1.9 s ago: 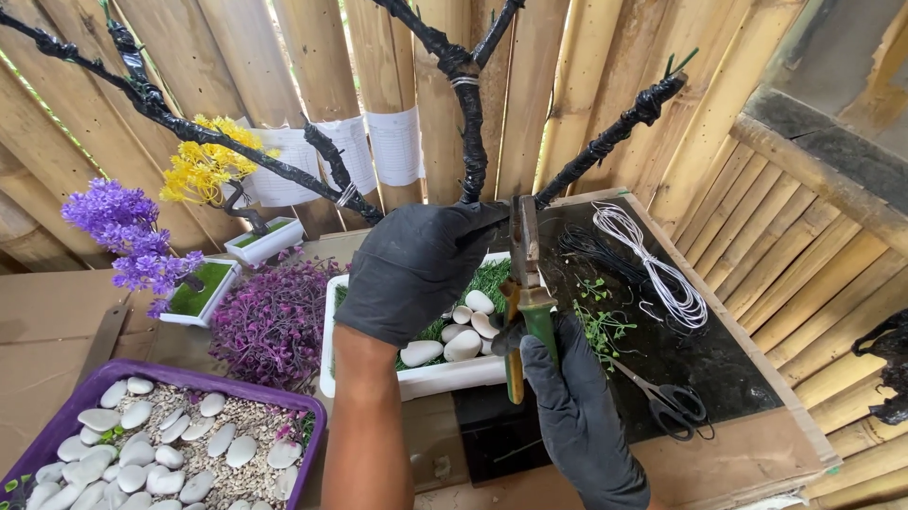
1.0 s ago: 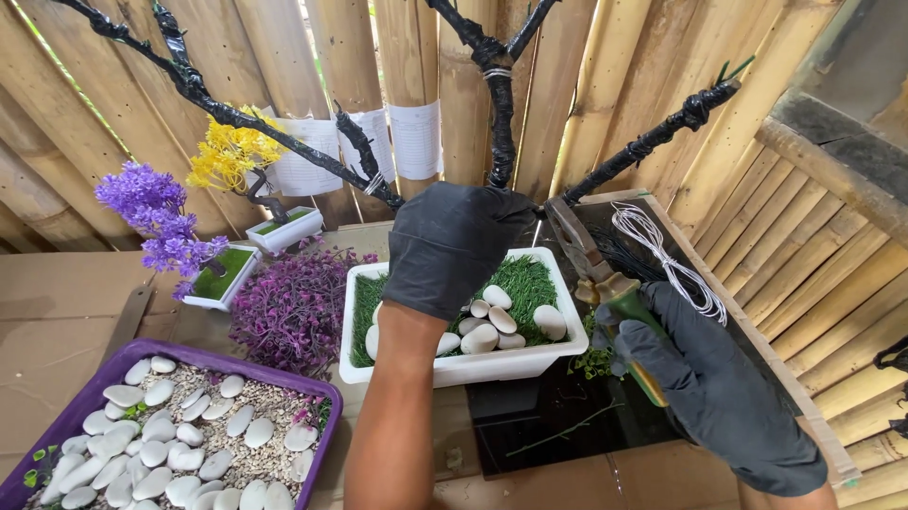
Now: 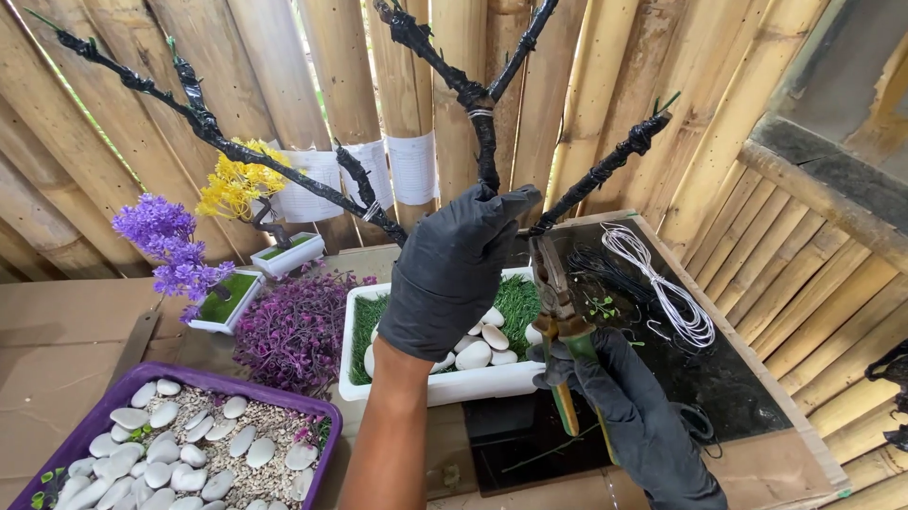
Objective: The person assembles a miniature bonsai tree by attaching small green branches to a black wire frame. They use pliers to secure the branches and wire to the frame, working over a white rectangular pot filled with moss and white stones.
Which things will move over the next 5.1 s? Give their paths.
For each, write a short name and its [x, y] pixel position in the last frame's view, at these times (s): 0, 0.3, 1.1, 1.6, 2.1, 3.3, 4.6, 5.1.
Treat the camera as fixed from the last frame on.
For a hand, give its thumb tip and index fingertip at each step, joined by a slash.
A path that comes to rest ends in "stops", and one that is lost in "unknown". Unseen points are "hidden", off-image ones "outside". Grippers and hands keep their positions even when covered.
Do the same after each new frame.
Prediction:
pliers with green and yellow handles: [567, 329] [567, 326] [581, 319] [656, 285] [656, 208] [542, 336] [549, 332] [634, 357]
left hand: [504, 220]/[534, 193] [503, 243]/[544, 189] [525, 252]/[548, 216] [530, 240]/[537, 246] [524, 238]/[535, 242] [486, 243]/[520, 174] [477, 214]/[472, 153] [477, 216]/[473, 149]
right hand: [585, 366]/[563, 333] [583, 359]/[556, 334] [594, 350]/[573, 346] [683, 316]/[661, 307] [688, 251]/[681, 227] [553, 369]/[535, 351] [547, 358]/[531, 351] [639, 386]/[624, 375]

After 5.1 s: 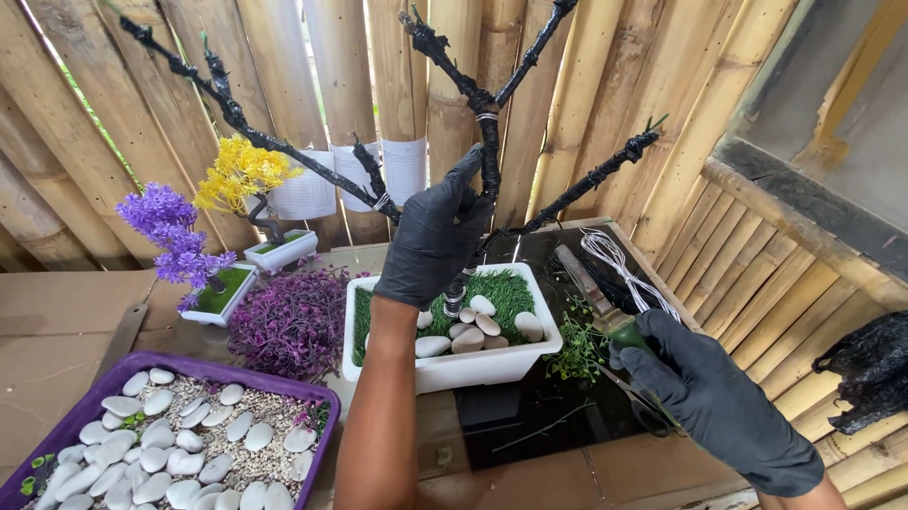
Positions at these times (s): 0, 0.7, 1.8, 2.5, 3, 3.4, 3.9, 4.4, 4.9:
pliers with green and yellow handles: [617, 329] [598, 309] [608, 203] [622, 227] [624, 230] [613, 230] [620, 210] [612, 198] [633, 223]
short bent piece of dark wire: hidden hidden [533, 186] [532, 192] [533, 195] [532, 193] [534, 189] [526, 172] [521, 172]
left hand: [480, 206]/[479, 145] [528, 218]/[539, 203] [530, 220]/[527, 225] [524, 222]/[528, 215] [526, 224]/[530, 208] [524, 225]/[531, 213] [531, 223]/[531, 215] [534, 221]/[530, 217] [529, 223]/[529, 209]
right hand: [622, 353]/[608, 346] [602, 333]/[592, 337] [612, 234]/[620, 227] [638, 245]/[617, 251] [655, 233]/[631, 211] [650, 227]/[621, 251] [639, 222]/[629, 229] [629, 220]/[623, 212] [643, 245]/[630, 248]

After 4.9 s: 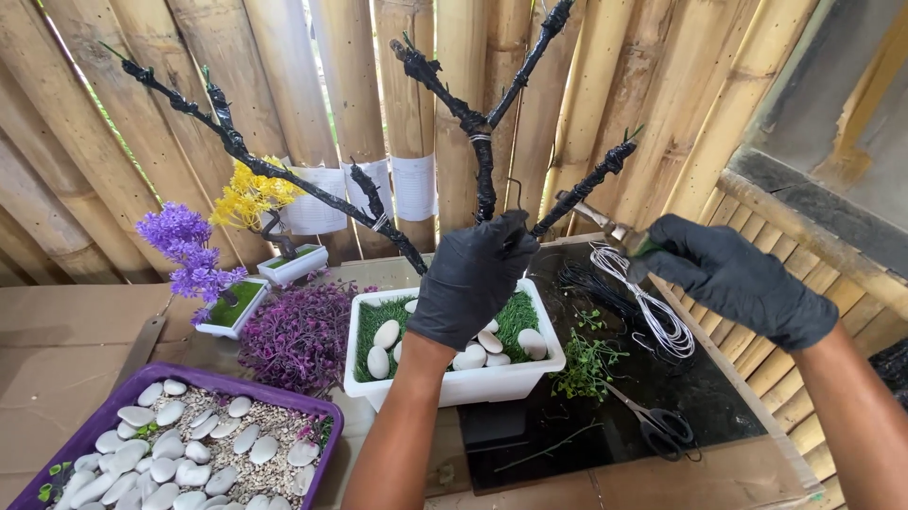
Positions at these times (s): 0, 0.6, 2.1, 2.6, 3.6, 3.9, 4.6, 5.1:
pliers with green and yellow handles: [633, 242] [623, 251] [628, 245] [635, 255] [638, 265] [634, 260] [633, 264] [635, 252]
left hand: [526, 242]/[526, 227] [521, 225]/[520, 185] [526, 232]/[528, 209] stops
right hand: [643, 264]/[631, 267] [630, 283]/[627, 257] [634, 275]/[637, 262] [648, 286]/[655, 277] [647, 300]/[649, 285] [653, 304]/[646, 282] [642, 300]/[668, 300] [693, 266]/[676, 281]

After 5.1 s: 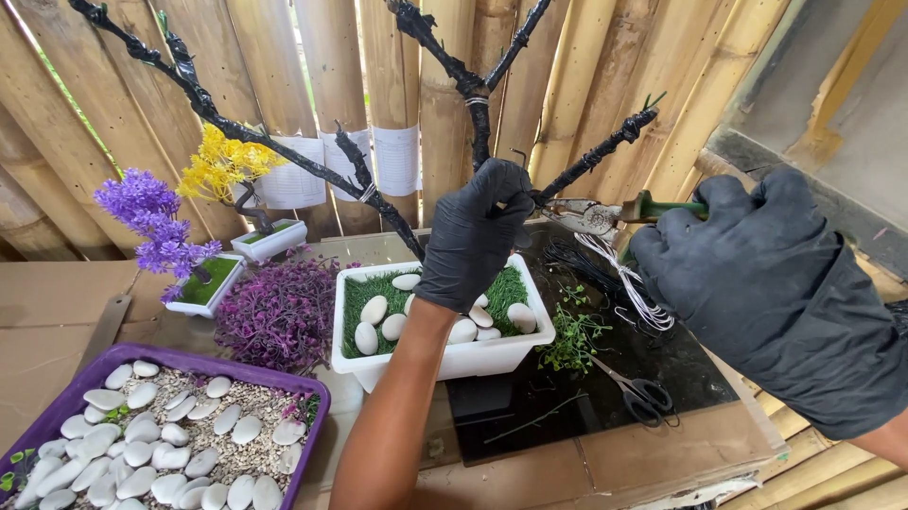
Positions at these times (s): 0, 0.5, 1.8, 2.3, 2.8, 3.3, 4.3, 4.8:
pliers with green and yellow handles: [637, 221] [639, 224] [642, 247] [628, 216] [613, 244] [614, 245] [632, 243] [631, 395]
short bent piece of dark wire: [522, 159] [528, 160] [511, 168] [520, 162] [513, 166] [514, 169] [517, 175] [527, 394]
left hand: [524, 198]/[524, 182] [523, 197]/[522, 170] [521, 183]/[528, 170] [522, 186]/[527, 149] [519, 184]/[531, 157] [517, 184]/[531, 159] [517, 182]/[525, 153] [437, 160]/[435, 152]
right hand: [695, 234]/[678, 250] [661, 262]/[648, 226] [643, 270]/[659, 264] [637, 237]/[631, 212] [620, 265]/[615, 239] [614, 266]/[620, 241] [635, 275]/[657, 257] [644, 421]/[642, 395]

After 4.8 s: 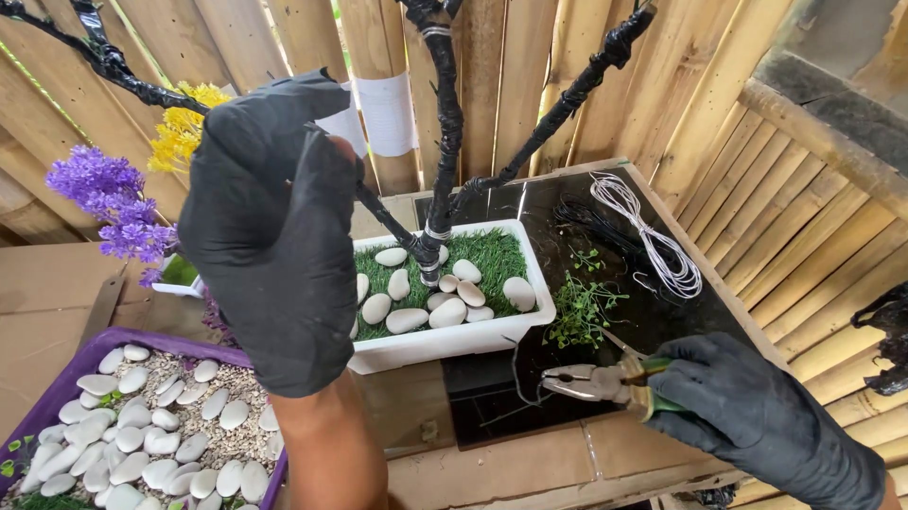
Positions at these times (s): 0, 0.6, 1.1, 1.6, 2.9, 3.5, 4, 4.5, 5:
pliers with green and yellow handles: [637, 385] [628, 376] [655, 359] [618, 325] [515, 320] [519, 333] stops
left hand: [330, 126]/[331, 114] [282, 134]/[294, 131] [414, 150]/[428, 132] [444, 165]/[412, 144] [462, 145]/[407, 65] [501, 176]/[504, 157] [507, 174]/[512, 160] [517, 174]/[519, 136] [524, 171]/[522, 129]
right hand: [651, 415]/[651, 385] [637, 396]/[646, 388] [669, 393]/[659, 363] [628, 336]/[608, 334] [527, 339]/[521, 335] [511, 347]/[506, 338] [510, 357]/[513, 325] [509, 359]/[515, 321] [512, 356]/[513, 333]

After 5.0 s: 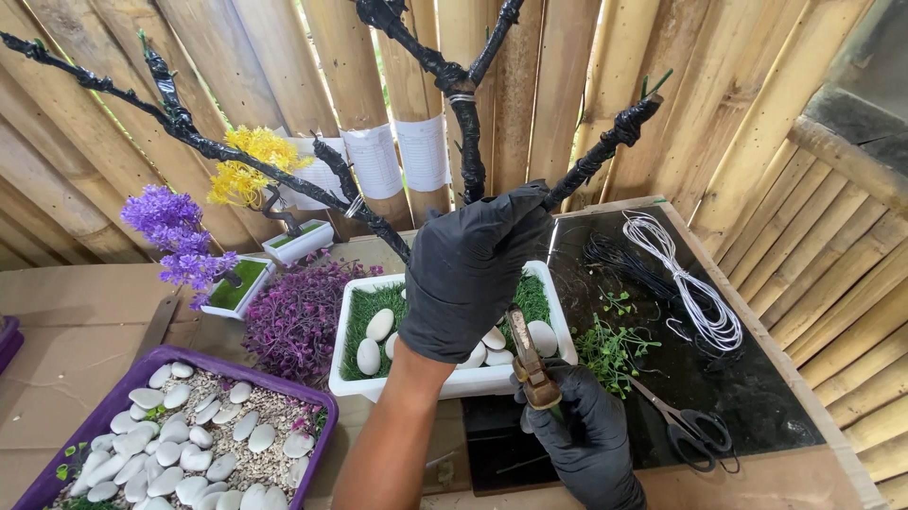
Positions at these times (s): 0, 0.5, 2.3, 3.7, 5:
pliers with green and yellow handles: [538, 385] [548, 378] [674, 360] [674, 360] hidden
thin green plastic stem: [525, 465] [525, 465] [580, 441] [497, 293] [550, 173]
left hand: [540, 224]/[538, 185] [551, 211]/[545, 163] [543, 462]/[528, 465] [473, 338]/[464, 298] [540, 184]/[539, 171]
right hand: [529, 402]/[531, 377] [545, 391]/[544, 369] [640, 425]/[623, 426] [519, 303]/[512, 297] [531, 232]/[525, 217]

